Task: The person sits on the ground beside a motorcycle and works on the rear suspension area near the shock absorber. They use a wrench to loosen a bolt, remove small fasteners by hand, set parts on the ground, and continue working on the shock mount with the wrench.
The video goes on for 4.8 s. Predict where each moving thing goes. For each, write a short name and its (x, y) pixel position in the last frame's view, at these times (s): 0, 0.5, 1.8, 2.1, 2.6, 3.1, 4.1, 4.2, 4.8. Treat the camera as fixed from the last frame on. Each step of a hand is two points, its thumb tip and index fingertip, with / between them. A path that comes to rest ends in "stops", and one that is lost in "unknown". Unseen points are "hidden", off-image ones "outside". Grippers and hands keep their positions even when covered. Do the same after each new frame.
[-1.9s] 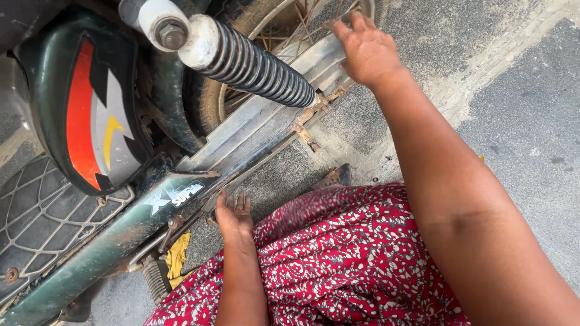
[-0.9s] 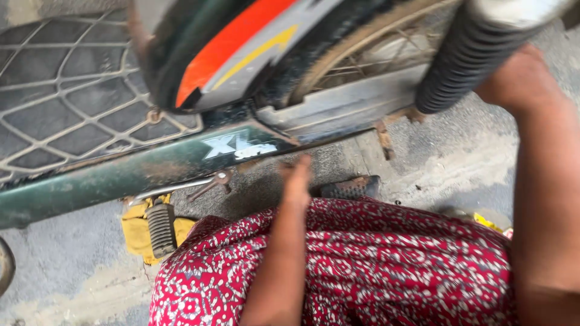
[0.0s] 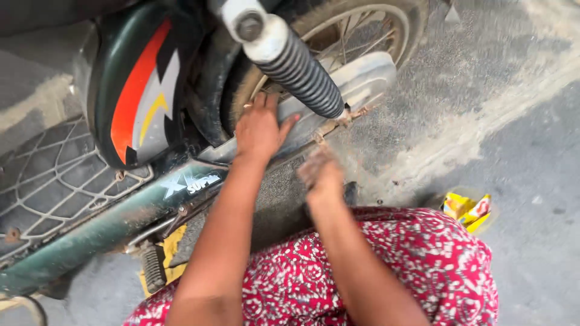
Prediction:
grey metal chain guard: (304, 118) (325, 121) (334, 124) (333, 128) (316, 124) (313, 123) (313, 103) (298, 114) (298, 114)
left hand: (297, 117)/(275, 99) (307, 132)/(281, 106) (312, 148)/(306, 119) (316, 151)/(329, 121) (330, 171)/(292, 143) (305, 161)/(285, 145) (79, 316)/(120, 265) (110, 292)/(135, 256) (142, 288)/(130, 255)
right hand: (324, 146)/(315, 150) (294, 146)/(306, 140) (330, 128)/(321, 132) (319, 131)/(314, 135) (314, 132)/(317, 133) (311, 131)/(316, 132) (305, 137)/(313, 129) (293, 148)/(299, 139) (154, 280)/(144, 274)

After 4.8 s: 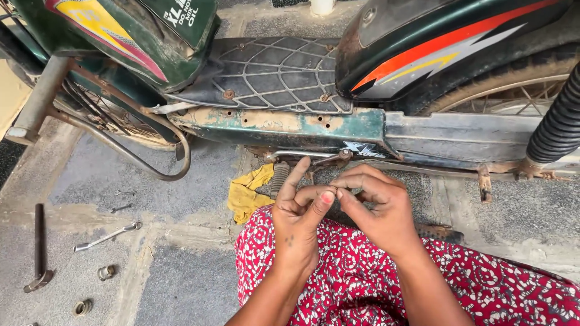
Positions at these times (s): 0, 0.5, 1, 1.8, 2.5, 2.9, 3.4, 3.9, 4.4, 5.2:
grey metal chain guard: (489, 138) (489, 138) (489, 138) (489, 138) (489, 138) (481, 154) (452, 161) (441, 162) stops
left hand: (330, 194)/(308, 162) (333, 196)/(306, 161) (342, 194)/(305, 159) (343, 190)/(311, 156) (445, 194)/(446, 167) (464, 163)/(505, 141) (454, 170)/(479, 154) (465, 163)/(475, 151) (467, 160)/(480, 149) (457, 184)/(502, 153)
right hand: (337, 194)/(333, 185) (341, 194)/(338, 184) (347, 187)/(348, 180) (350, 184)/(349, 176) (464, 175)/(466, 176) (472, 192)/(463, 181) (470, 185)/(474, 177) (456, 189)/(471, 181) (484, 185)/(478, 178) (471, 177)/(469, 175)

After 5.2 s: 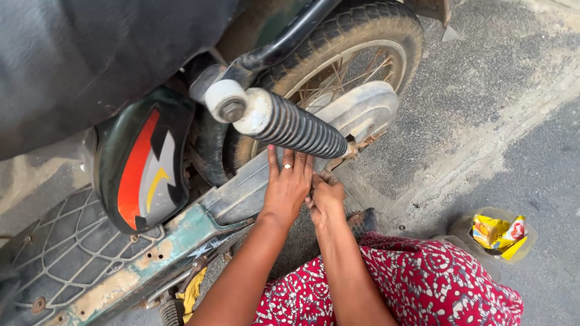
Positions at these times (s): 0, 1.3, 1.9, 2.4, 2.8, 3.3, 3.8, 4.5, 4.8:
grey metal chain guard: (308, 158) (310, 153) (280, 143) (280, 143) (280, 143) (278, 149) stops
left hand: (302, 191)/(306, 149) (292, 180)/(305, 148) (299, 240)/(300, 210) (288, 203)/(264, 205) (270, 187)/(272, 189) (278, 181)/(272, 179) (281, 183)/(273, 179) (288, 180)/(276, 177) (291, 179)/(278, 173)
right hand: (313, 172)/(311, 171) (307, 191)/(308, 186) (348, 171)/(348, 158) (465, 197)/(457, 193) (382, 158)/(393, 145) (369, 114)/(386, 95) (380, 114)/(386, 91) stops

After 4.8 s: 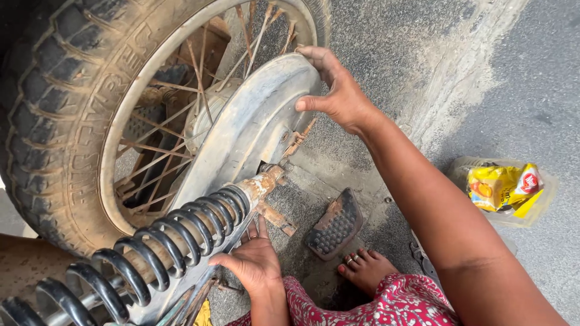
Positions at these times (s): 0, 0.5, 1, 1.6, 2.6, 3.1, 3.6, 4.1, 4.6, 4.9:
grey metal chain guard: (227, 161) (225, 163) (225, 161) (224, 147) (201, 141) (215, 146) (239, 142) stops
plastic container with yellow packet: (501, 190) (501, 190) (501, 190) (501, 190) (540, 169) (532, 137) stops
clear plastic container of bolts: (462, 239) (462, 239) (462, 239) (462, 239) (493, 220) (522, 184) stops
small silver bolt: hidden hidden hidden hidden (401, 162) (401, 162) (401, 162) (401, 162) (366, 146) (307, 138)
left hand: (214, 262)/(218, 223) (214, 258)/(218, 221) (212, 257)/(221, 220) (206, 253)/(216, 214) (209, 247)/(216, 204) (215, 246)/(222, 205) (217, 247)/(222, 213) (219, 248)/(223, 210) stops
right hand: (292, 108)/(299, 51) (295, 105)/(300, 49) (293, 106)/(297, 48) (466, 168)/(458, 166) (538, 207)/(550, 205) (440, 199)/(431, 186) (387, 198)/(389, 190) (406, 163)/(411, 150) (366, 150)/(366, 144) (310, 142)/(310, 129)

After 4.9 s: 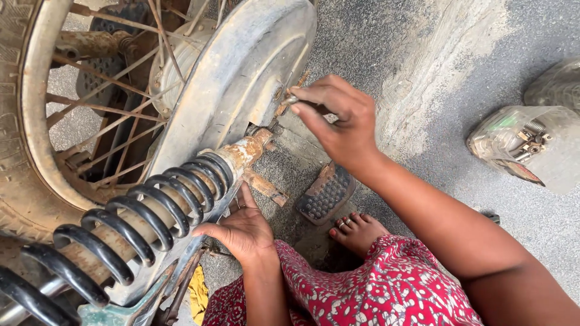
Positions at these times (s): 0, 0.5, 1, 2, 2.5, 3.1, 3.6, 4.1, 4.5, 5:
grey metal chain guard: (216, 113) (217, 117) (218, 119) (222, 118) (223, 118) (223, 122) (224, 122) (221, 119) (193, 119) (193, 114)
left hand: (196, 233)/(204, 191) (196, 236)/(203, 191) (195, 238)/(205, 194) (199, 240)/(205, 194) (198, 239)/(209, 197) (200, 242)/(209, 197) (200, 241)/(206, 198) (199, 243)/(207, 194) (189, 243)/(199, 188) (193, 241)/(205, 189)
right hand: (295, 106)/(294, 90) (291, 100)/(298, 100) (278, 102)/(291, 95) (280, 102)/(291, 94) (296, 98)/(309, 113) (282, 104)/(291, 95) (299, 94)/(302, 107) (281, 106)/(295, 98) (424, 176)/(419, 169) (429, 227)/(433, 224)

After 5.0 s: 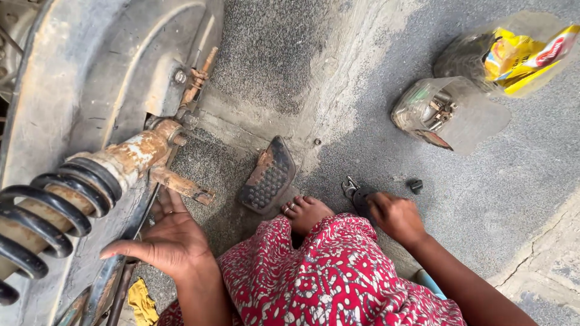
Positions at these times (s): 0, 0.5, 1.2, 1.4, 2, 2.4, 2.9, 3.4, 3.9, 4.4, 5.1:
grey metal chain guard: (95, 113) (93, 121) (100, 123) (99, 123) (105, 121) (103, 125) (106, 127) (119, 123) (125, 127) stops
flat metal wrench: (353, 195) (353, 195) (353, 195) (353, 195) (353, 195) (353, 195) (353, 195) (340, 167) (195, 76) (201, 90) (198, 98)
round metal disc with holes: (365, 201) (395, 172) stops
left hand: (105, 255)/(129, 196) (108, 255)/(126, 194) (108, 253)/(119, 197) (108, 253)/(119, 199) (111, 251)/(129, 195) (109, 253)/(129, 197) (111, 255)/(127, 200) (115, 256)/(128, 204) (118, 257)/(129, 209) stops
right hand: (371, 205)/(375, 202) (381, 184)/(390, 173) (376, 179)/(372, 178) (384, 179)/(376, 181) (374, 173)/(367, 178) (370, 176)/(371, 173) (356, 198)/(369, 194) (345, 176)/(355, 167) (230, 68)/(226, 62) (226, 89)/(234, 84) (238, 98)/(241, 86)

